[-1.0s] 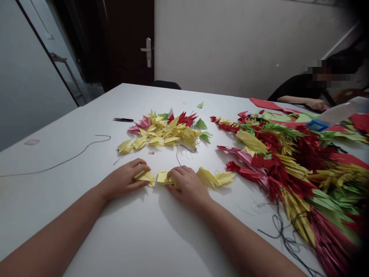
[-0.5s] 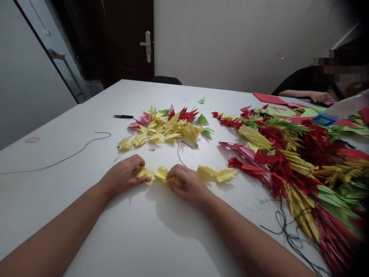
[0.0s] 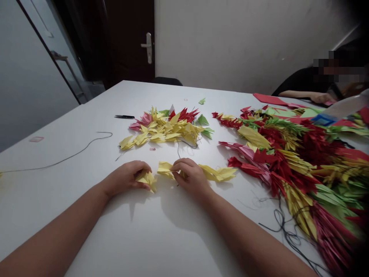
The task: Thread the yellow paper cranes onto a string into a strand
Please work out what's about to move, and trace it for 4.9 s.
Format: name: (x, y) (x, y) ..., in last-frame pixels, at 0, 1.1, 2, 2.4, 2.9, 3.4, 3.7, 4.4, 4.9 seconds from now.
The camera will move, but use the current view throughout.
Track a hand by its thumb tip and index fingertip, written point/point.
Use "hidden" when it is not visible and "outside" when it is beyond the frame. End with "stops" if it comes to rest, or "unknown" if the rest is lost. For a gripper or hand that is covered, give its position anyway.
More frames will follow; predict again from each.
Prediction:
strand of yellow paper cranes on a string: (164, 172) (157, 175) (157, 174) (157, 174) (155, 173) (154, 173) (158, 179) stops
left hand: (151, 185)/(149, 174) (158, 189)/(153, 165) (148, 176)/(151, 169) (150, 178)/(149, 170) (148, 177)/(147, 168) (151, 175)/(146, 169) (152, 184)/(151, 174) (160, 189)/(157, 169) (161, 189)/(158, 169)
right hand: (175, 171)/(171, 172) (170, 174)/(164, 176) (170, 175)/(169, 174) (166, 180)/(169, 186) (177, 171)/(183, 180) (176, 179)/(179, 184) (176, 176)/(171, 175) (166, 175)/(171, 182) (164, 175)/(170, 182)

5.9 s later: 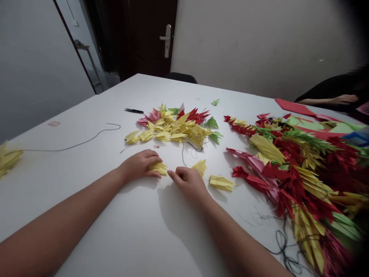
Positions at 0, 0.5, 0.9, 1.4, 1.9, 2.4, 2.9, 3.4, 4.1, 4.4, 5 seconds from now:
strand of yellow paper cranes on a string: (159, 168) (160, 165) (184, 173) (178, 166) (172, 163) (167, 170) (168, 176) (166, 172) (164, 172) (156, 163) (190, 180)
left hand: (162, 177)/(162, 162) (156, 165)/(162, 158) (150, 158)/(157, 156) (154, 159)/(158, 156) (152, 157)/(157, 154) (161, 161)/(163, 160) (164, 172)/(169, 164) (167, 177)/(168, 166) (165, 177)/(163, 166) (156, 165)/(155, 158) (169, 179)/(172, 162)
right hand: (169, 171)/(180, 182) (177, 162)/(181, 172) (184, 172)/(186, 166) (179, 167)/(182, 172) (175, 164)/(175, 169) (173, 172)/(172, 176) (172, 177)/(170, 179) (176, 172)/(172, 169) (180, 169)/(180, 174) (196, 171)/(197, 166) (190, 174)/(196, 177)

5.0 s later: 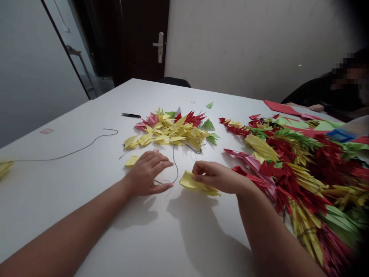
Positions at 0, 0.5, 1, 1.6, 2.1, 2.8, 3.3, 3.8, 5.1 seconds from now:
strand of yellow paper cranes on a string: (191, 183) (173, 182) (168, 180) (177, 178) (177, 177) (179, 185) (175, 177) (174, 178) (161, 182)
left hand: (171, 184)/(172, 166) (178, 189)/(179, 174) (187, 204)/(191, 180) (186, 186)/(185, 174) (181, 182)/(181, 171) (188, 197)/(187, 179) (185, 187)/(189, 177) (181, 184)/(177, 170) (150, 174)/(156, 167)
right hand: (192, 177)/(197, 180) (190, 174)/(188, 172) (201, 189)/(194, 188) (205, 163)/(205, 166) (190, 179)/(186, 176) (234, 163)/(230, 167) (299, 143)/(284, 160) (257, 163)/(256, 164) (178, 186)/(165, 189)

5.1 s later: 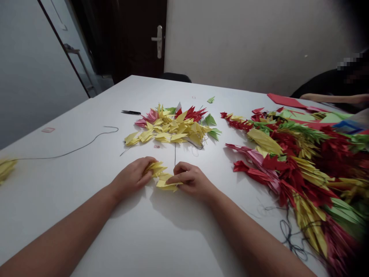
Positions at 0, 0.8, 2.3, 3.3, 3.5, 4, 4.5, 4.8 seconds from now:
left hand: (151, 170)/(157, 163) (157, 173)/(158, 171) (159, 179)/(160, 173) (165, 181)/(165, 168) (162, 181)/(161, 168) (159, 179)/(156, 175) (160, 180)/(157, 173) (162, 182)/(160, 170)
right hand: (179, 182)/(166, 184) (185, 174)/(174, 175) (188, 173)/(178, 176) (181, 166)/(175, 169) (187, 159)/(193, 174) (195, 148)/(201, 165) (184, 164)/(182, 156) (168, 171)/(171, 169)

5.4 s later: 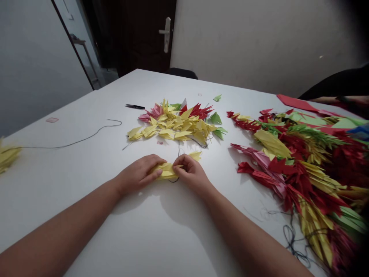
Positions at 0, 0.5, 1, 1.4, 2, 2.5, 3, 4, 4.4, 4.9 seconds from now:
strand of yellow paper cranes on a string: (167, 171) (166, 172) (153, 172) (145, 174) (143, 171) (140, 171) (137, 169) (159, 168) (165, 169) (164, 168)
left hand: (162, 171)/(166, 165) (169, 179)/(170, 166) (153, 178)/(154, 169) (143, 178)/(144, 172) (174, 183)/(172, 166) (170, 180)/(165, 168) (168, 176)/(161, 168) (158, 174)/(158, 163) (154, 169)/(158, 164) (162, 173)/(157, 166)
right hand: (174, 168)/(175, 167) (173, 167)/(173, 167) (192, 154)/(190, 152) (186, 158)/(183, 160) (176, 168)/(183, 171) (181, 170)/(174, 161) (202, 148)/(212, 163) (174, 164)/(174, 165) (178, 164)/(179, 163) (180, 160)/(181, 160)

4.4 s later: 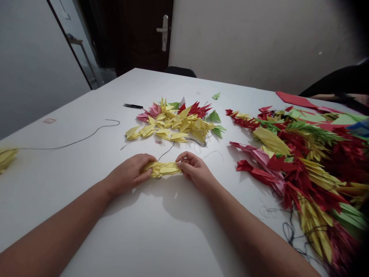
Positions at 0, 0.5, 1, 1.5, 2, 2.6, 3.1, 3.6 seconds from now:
strand of yellow paper cranes on a string: (163, 168) (162, 168) (160, 170) (159, 169) (156, 170) (158, 172) (186, 165) (213, 167)
left hand: (152, 169)/(156, 164) (160, 173)/(156, 166) (160, 177)/(156, 168) (163, 176)/(162, 164) (161, 175)/(159, 167) (152, 168)/(155, 156) (152, 167)/(157, 161) (207, 193)/(190, 149)
right hand: (176, 163)/(177, 162) (178, 159)/(179, 159) (175, 161)/(177, 162) (171, 163)/(174, 161) (184, 154)/(190, 153) (189, 153)/(190, 151) (208, 95)/(205, 98) (261, 77)/(285, 76)

